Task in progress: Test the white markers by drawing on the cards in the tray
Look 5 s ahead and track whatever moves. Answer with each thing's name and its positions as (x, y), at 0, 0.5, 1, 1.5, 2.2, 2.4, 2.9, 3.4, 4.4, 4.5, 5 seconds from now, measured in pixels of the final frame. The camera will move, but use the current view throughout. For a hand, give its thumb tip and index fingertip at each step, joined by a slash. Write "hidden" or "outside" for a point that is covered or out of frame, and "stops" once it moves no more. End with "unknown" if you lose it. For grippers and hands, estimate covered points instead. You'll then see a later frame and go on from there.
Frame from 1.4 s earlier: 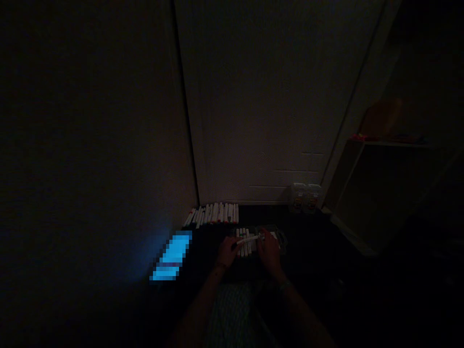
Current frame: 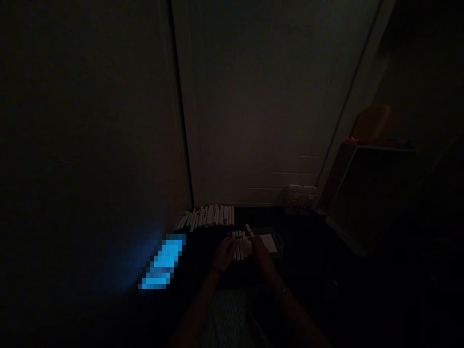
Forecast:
white marker: (252, 236) (240, 244) (237, 242) (237, 246) (238, 242) stops
left hand: (236, 243)/(239, 243) (234, 241)/(237, 238) (228, 238)/(230, 240) (227, 237)/(229, 241) (224, 236)/(227, 240) (224, 236)/(227, 242) (225, 237)/(227, 243) (225, 237)/(227, 242) (230, 240)/(231, 242) stops
right hand: (255, 251)/(248, 239) (247, 253)/(241, 247) (249, 250)/(245, 247) (251, 244)/(250, 245) (250, 247)/(250, 247) (248, 249)/(249, 250) (255, 241)/(256, 241) stops

